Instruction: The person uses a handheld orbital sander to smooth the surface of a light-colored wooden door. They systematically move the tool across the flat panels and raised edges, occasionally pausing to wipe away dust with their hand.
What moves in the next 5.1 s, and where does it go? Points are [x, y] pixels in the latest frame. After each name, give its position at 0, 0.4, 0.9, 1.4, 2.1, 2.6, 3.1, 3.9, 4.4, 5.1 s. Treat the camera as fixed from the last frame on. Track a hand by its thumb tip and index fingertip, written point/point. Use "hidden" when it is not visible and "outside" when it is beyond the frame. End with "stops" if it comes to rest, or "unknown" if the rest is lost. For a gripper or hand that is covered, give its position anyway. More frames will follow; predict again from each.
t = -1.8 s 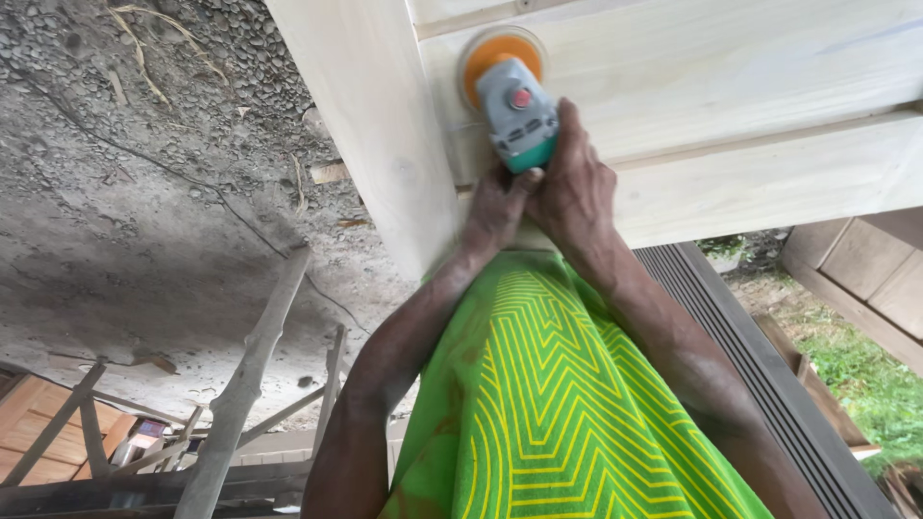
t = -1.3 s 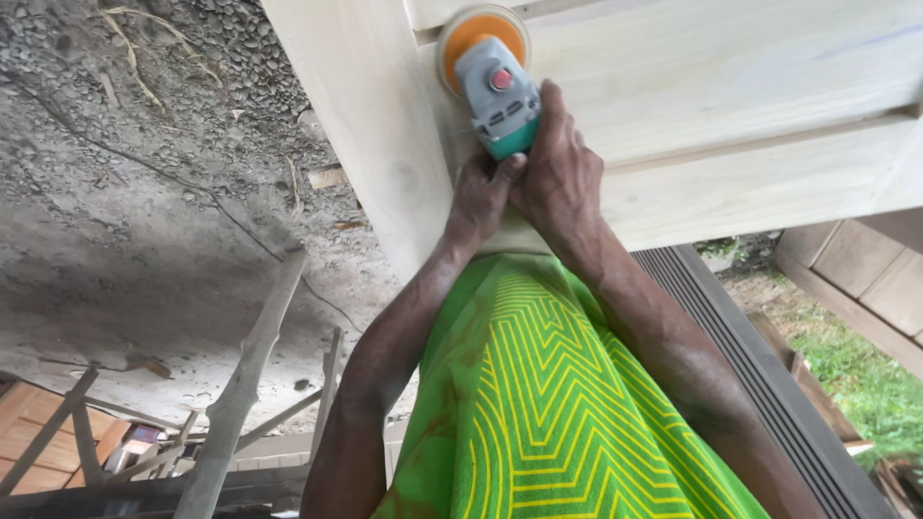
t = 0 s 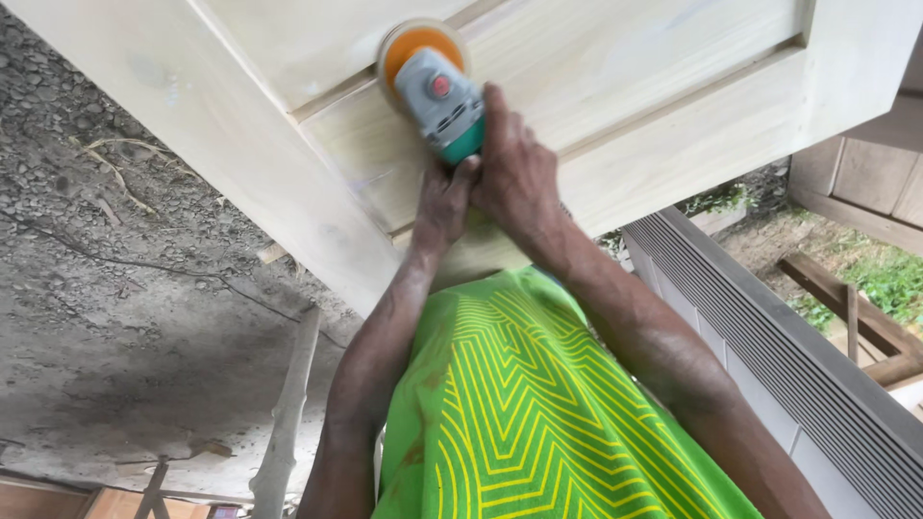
teal and gray sander with orange disc: [454, 125] [606, 33] outside outside [689, 26] [589, 68] [677, 29] [645, 63] [459, 131] [655, 37]
left hand: [474, 159]/[479, 145] [619, 66]/[599, 72] outside/[676, 4] outside/[679, 18] [704, 57]/[659, 77] [604, 99]/[592, 106] [687, 62]/[657, 74] [642, 99]/[632, 106] [475, 162]/[479, 148] [646, 94]/[636, 90]
right hand: [478, 160]/[500, 89] [575, 62]/outside outside outside [655, 48]/[731, 3] [597, 102]/[650, 39] [651, 58]/[725, 11] [624, 97]/[697, 34] [493, 162]/[512, 92] [629, 75]/[694, 26]

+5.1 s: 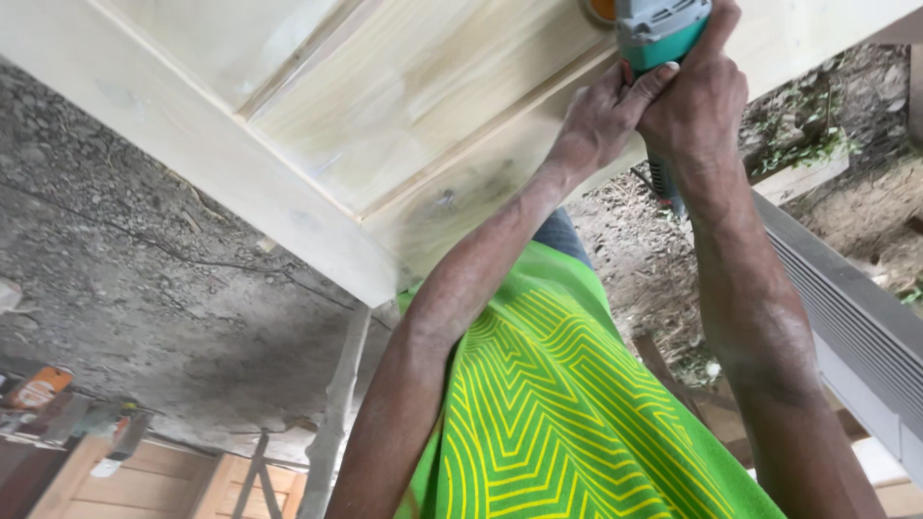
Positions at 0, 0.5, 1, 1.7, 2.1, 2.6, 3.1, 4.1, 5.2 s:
teal and gray sander with orange disc: [663, 32] [443, 200] [540, 145] [516, 169] [584, 137] [435, 196] [645, 73] [451, 209] [473, 202]
left hand: [656, 94]/[652, 86] [463, 221]/[473, 204] [542, 179]/[545, 170] [531, 196]/[540, 190] [584, 171]/[584, 171] [450, 213]/[460, 201] [648, 106]/[645, 106] [494, 232]/[498, 216] [494, 223]/[508, 219]
right hand: [637, 76]/[703, 17] [471, 223]/[478, 163] [530, 174]/[571, 124] [536, 198]/[552, 145] [583, 164]/[626, 118] [464, 216]/[466, 161] [654, 101]/[701, 50] [479, 232]/[482, 175] [500, 224]/[511, 172]

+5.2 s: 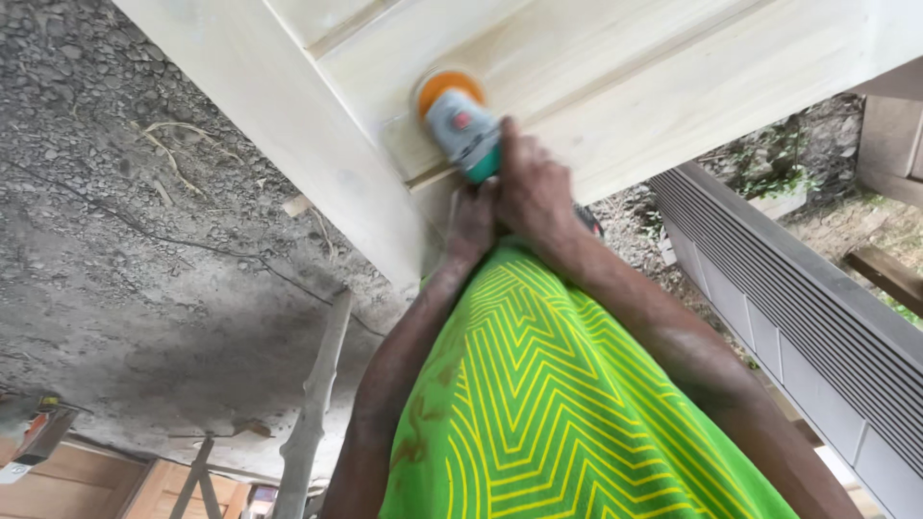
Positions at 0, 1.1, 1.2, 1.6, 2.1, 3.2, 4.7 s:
teal and gray sander with orange disc: [476, 150] [630, 41] [548, 85] [439, 137] [636, 0] [453, 109] outside
left hand: [498, 174]/[511, 174] [624, 84]/[621, 74] [555, 124]/[556, 119] [462, 163]/[476, 153] [632, 43]/[618, 49] [472, 136]/[489, 143] [465, 71]/[396, 8]
right hand: [506, 174]/[520, 111] [612, 77]/[674, 26] [558, 119]/[601, 57] [477, 160]/[482, 92] [608, 43]/outside [477, 140]/[499, 62] [633, 39]/outside

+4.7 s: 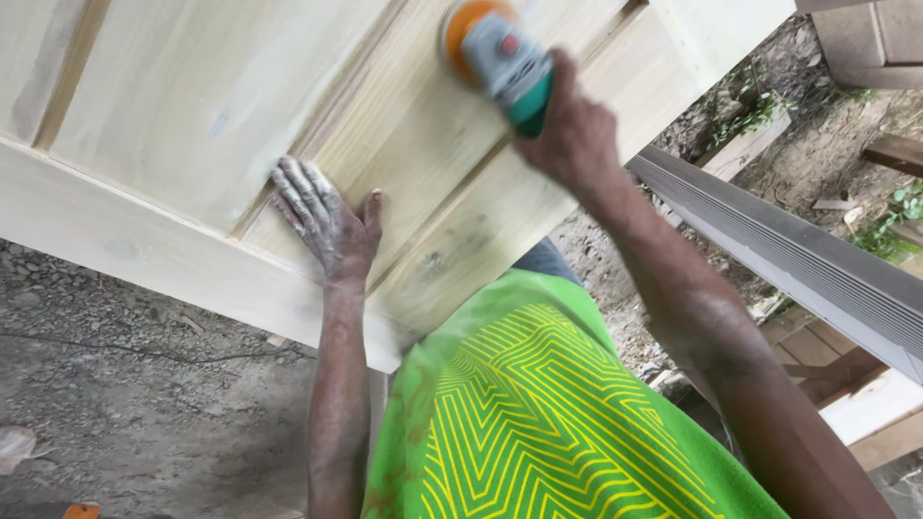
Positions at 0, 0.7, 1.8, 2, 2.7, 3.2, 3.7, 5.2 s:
teal and gray sander with orange disc: [526, 91] [564, 37] [469, 123] [385, 208] [334, 275] [379, 296] [410, 320] [606, 78]
left hand: [382, 189]/[308, 160] [376, 193]/[313, 165] [470, 202]/[465, 173] [408, 229]/[411, 209] [351, 298]/[356, 267] [397, 317]/[402, 291] [430, 338]/[428, 312] [627, 116]/[614, 110]
right hand: [521, 124]/[560, 51] [550, 82]/[604, 11] [475, 156]/[499, 90] [410, 229]/[401, 174] [372, 283]/[348, 240] [408, 309]/[393, 265] [438, 338]/[424, 292] [593, 105]/[638, 54]

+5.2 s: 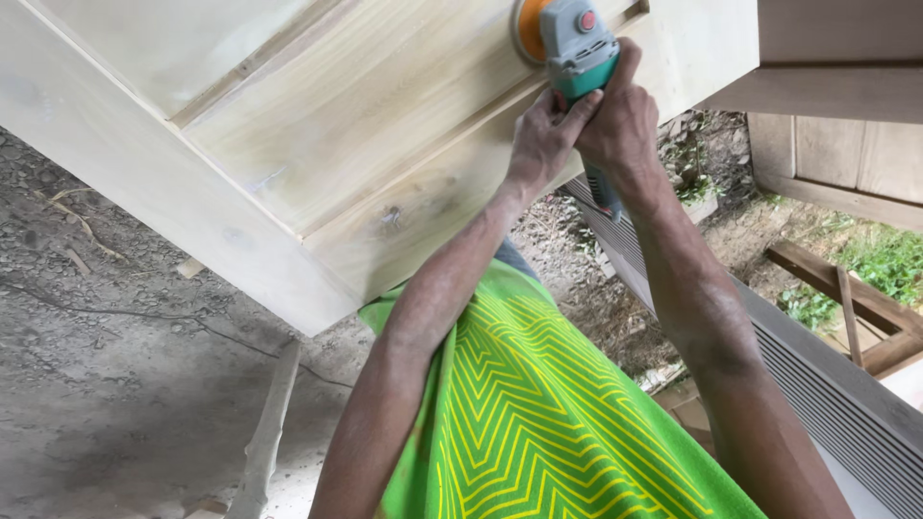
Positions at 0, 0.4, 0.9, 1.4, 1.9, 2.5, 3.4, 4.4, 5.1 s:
teal and gray sander with orange disc: [583, 66] [603, 39] [442, 162] [368, 214] [357, 200] [315, 125] [384, 219] [432, 131] [463, 28]
left hand: [595, 101]/[583, 104] [610, 79]/[599, 82] [455, 196]/[455, 179] [379, 236]/[382, 214] [367, 230]/[373, 214] [318, 165]/[343, 151] [393, 250]/[396, 231] [367, 213]/[340, 176] [359, 138]/[309, 89]
right hand: [566, 93]/[614, 52] [579, 70]/[634, 31] [433, 194]/[469, 139] [364, 238]/[384, 183] [349, 230]/[374, 178] [313, 154]/[337, 99] [379, 244]/[406, 196] [418, 157]/[439, 108] [450, 76]/[485, 16]

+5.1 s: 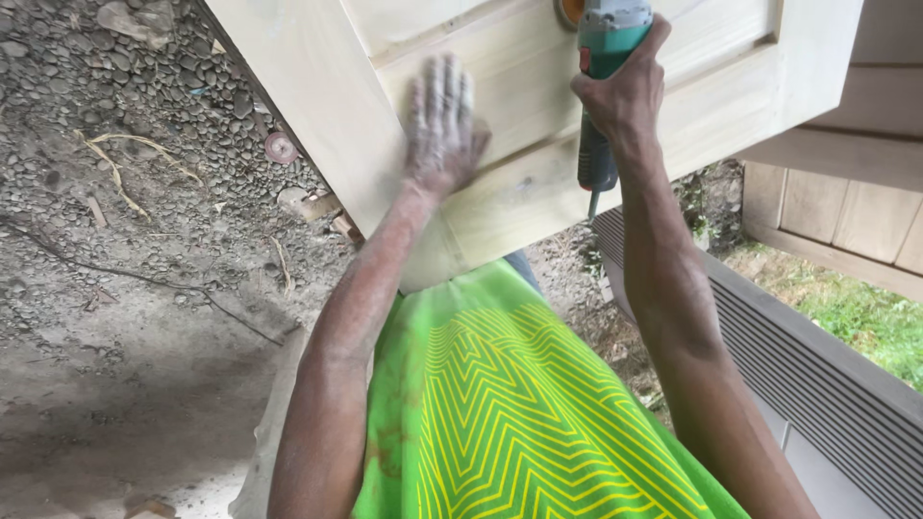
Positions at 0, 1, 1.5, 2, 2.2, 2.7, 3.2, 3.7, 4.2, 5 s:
teal and gray sander with orange disc: [613, 32] outside outside outside outside outside outside outside outside outside
left hand: [490, 122]/[460, 67] [364, 9]/outside [346, 8]/outside outside outside outside outside outside outside outside
right hand: [584, 75]/[642, 23] outside [494, 34]/outside outside outside outside outside outside outside outside

